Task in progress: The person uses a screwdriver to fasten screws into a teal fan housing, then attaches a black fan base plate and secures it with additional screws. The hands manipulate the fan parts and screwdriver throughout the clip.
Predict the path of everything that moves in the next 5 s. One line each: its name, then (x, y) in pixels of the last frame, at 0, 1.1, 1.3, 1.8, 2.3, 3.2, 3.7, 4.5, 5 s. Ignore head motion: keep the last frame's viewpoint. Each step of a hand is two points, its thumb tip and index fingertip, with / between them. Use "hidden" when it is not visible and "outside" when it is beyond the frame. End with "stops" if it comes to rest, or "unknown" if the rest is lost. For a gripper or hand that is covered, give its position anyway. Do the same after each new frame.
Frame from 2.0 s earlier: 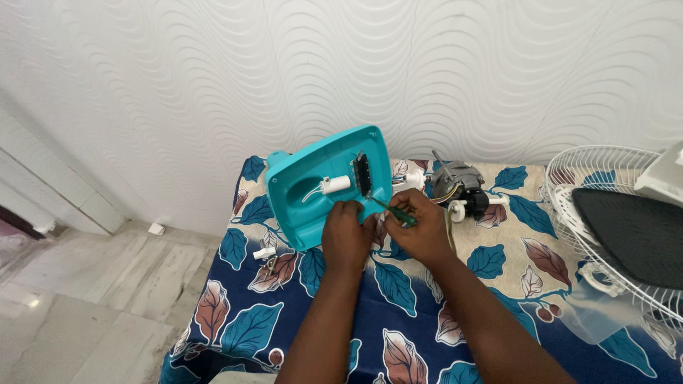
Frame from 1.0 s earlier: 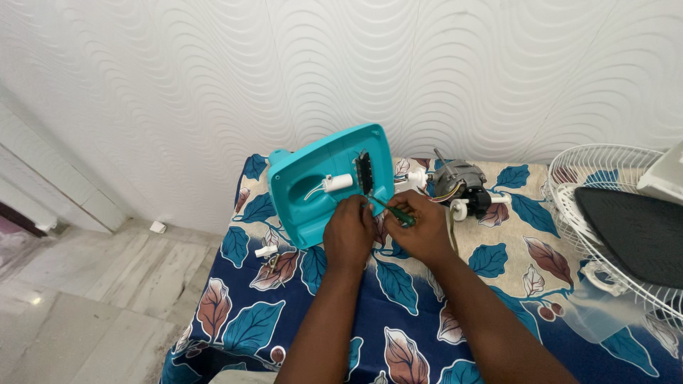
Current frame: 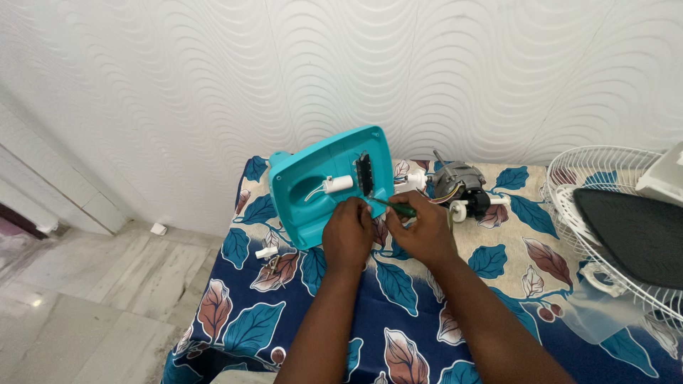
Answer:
right hand: (387, 211)/(393, 200) (390, 217)/(388, 207) (386, 218)/(388, 206) (386, 216)/(391, 204) (383, 209)/(392, 203) (384, 210)/(396, 211) (383, 210)/(396, 212) (383, 210)/(398, 217) (382, 202)/(393, 210)

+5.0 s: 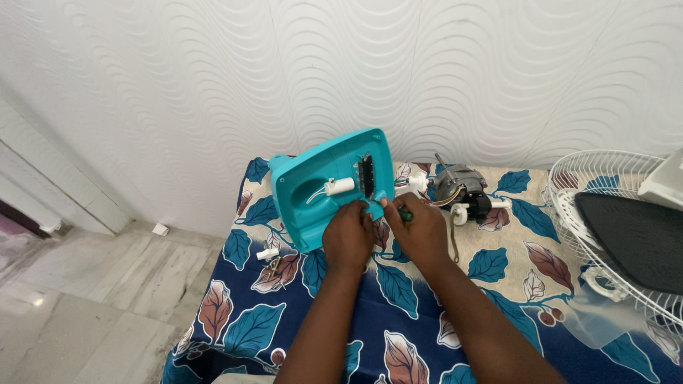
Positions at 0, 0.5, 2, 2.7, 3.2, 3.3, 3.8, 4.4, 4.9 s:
left hand: (370, 216)/(365, 207) (368, 217)/(363, 202) (372, 192)/(361, 179) (371, 168)/(361, 154) (367, 166)/(358, 152) (367, 164)/(358, 151) (364, 160)/(361, 156) (364, 153)/(357, 154) (364, 153)/(359, 151)
right hand: (384, 203)/(395, 212) (388, 210)/(396, 204) (382, 217)/(386, 211) stops

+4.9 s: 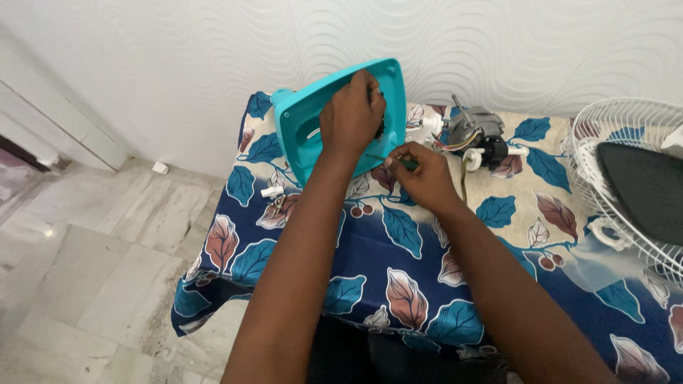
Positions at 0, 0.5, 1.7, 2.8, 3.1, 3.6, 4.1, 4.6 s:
left hand: (375, 89)/(370, 86) (378, 90)/(375, 84) (379, 107)/(377, 85) (379, 111)/(373, 88) (377, 131)/(367, 102) (376, 150)/(366, 119) (375, 147)/(366, 121) (374, 149)/(379, 123)
right hand: (389, 164)/(392, 160) (392, 162)/(393, 157) (395, 163)/(398, 159) (394, 165)/(398, 158) (398, 161)/(402, 154) (400, 162)/(403, 156) (403, 166)/(408, 155) (402, 164)/(403, 151)

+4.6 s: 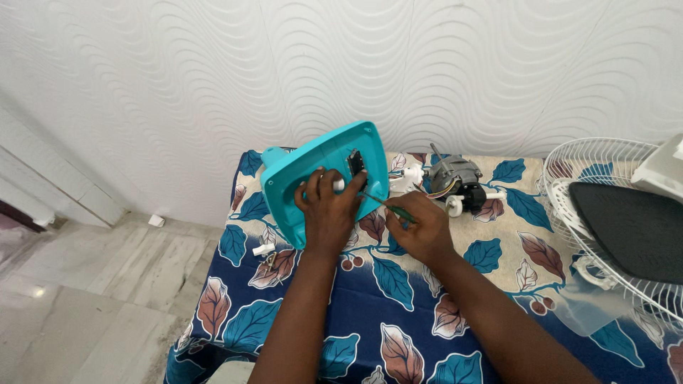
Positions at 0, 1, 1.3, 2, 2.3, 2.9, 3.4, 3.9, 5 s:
left hand: (361, 199)/(364, 176) (359, 197)/(364, 176) (350, 192)/(357, 172) (340, 194)/(353, 172) (356, 194)/(362, 173) (353, 196)/(366, 178) (354, 200)/(365, 180) (354, 197)/(365, 178) (341, 186)/(321, 164)
right hand: (388, 214)/(388, 202) (390, 216)/(388, 204) (389, 210)/(392, 200) (376, 206)/(394, 211) (389, 207)/(398, 200) (389, 207)/(395, 198) (387, 208)/(392, 198) (387, 199)/(396, 198) (389, 206)/(391, 194)

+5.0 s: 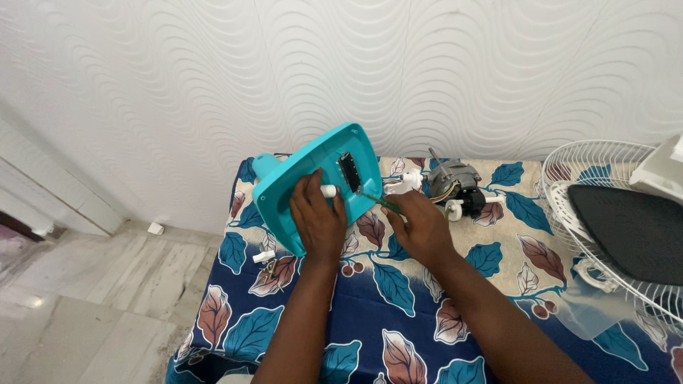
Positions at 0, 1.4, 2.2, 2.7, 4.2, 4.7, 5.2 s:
green-handled screwdriver: (387, 206) (388, 206) (391, 201) (381, 179) (368, 190) (389, 203) (380, 204)
left hand: (337, 192)/(317, 171) (344, 192)/(325, 175) (356, 200)/(350, 174) (355, 200)/(349, 174) (357, 202)/(342, 173) (356, 200)/(343, 179) (357, 200)/(344, 181)
right hand: (386, 212)/(388, 200) (379, 209)/(386, 205) (384, 206)/(389, 197) (374, 180)/(374, 179) (364, 193)/(363, 192) (384, 211)/(388, 199) (382, 215)/(376, 203)

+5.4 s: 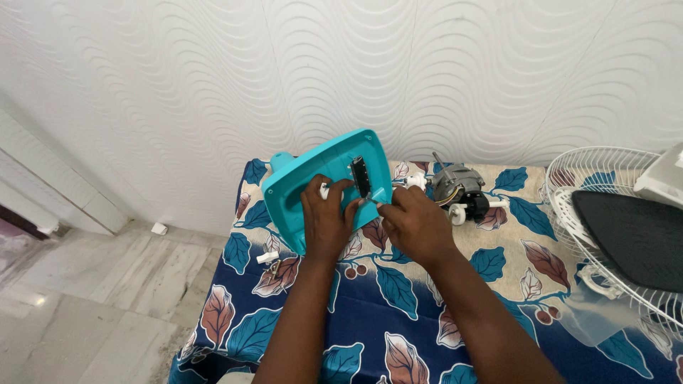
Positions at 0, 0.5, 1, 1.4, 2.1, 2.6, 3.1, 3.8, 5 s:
green-handled screwdriver: (383, 206) (382, 208) (381, 207) (385, 208) (382, 208) (382, 184) (375, 175) (379, 169) (380, 197)
left hand: (361, 202)/(350, 184) (362, 202)/(350, 184) (349, 197)/(347, 186) (344, 201)/(345, 192) (349, 196)/(345, 186) (351, 196)/(346, 185) (350, 196)/(345, 184) (353, 195)/(346, 176) (348, 191)/(343, 178)
right hand: (384, 216)/(381, 210) (385, 221)/(380, 213) (381, 213)/(385, 209) (379, 203)/(388, 214) (383, 213)/(389, 214) (364, 182)/(377, 162) (354, 175)/(364, 157) (361, 178)/(366, 161) (359, 193)/(376, 172)

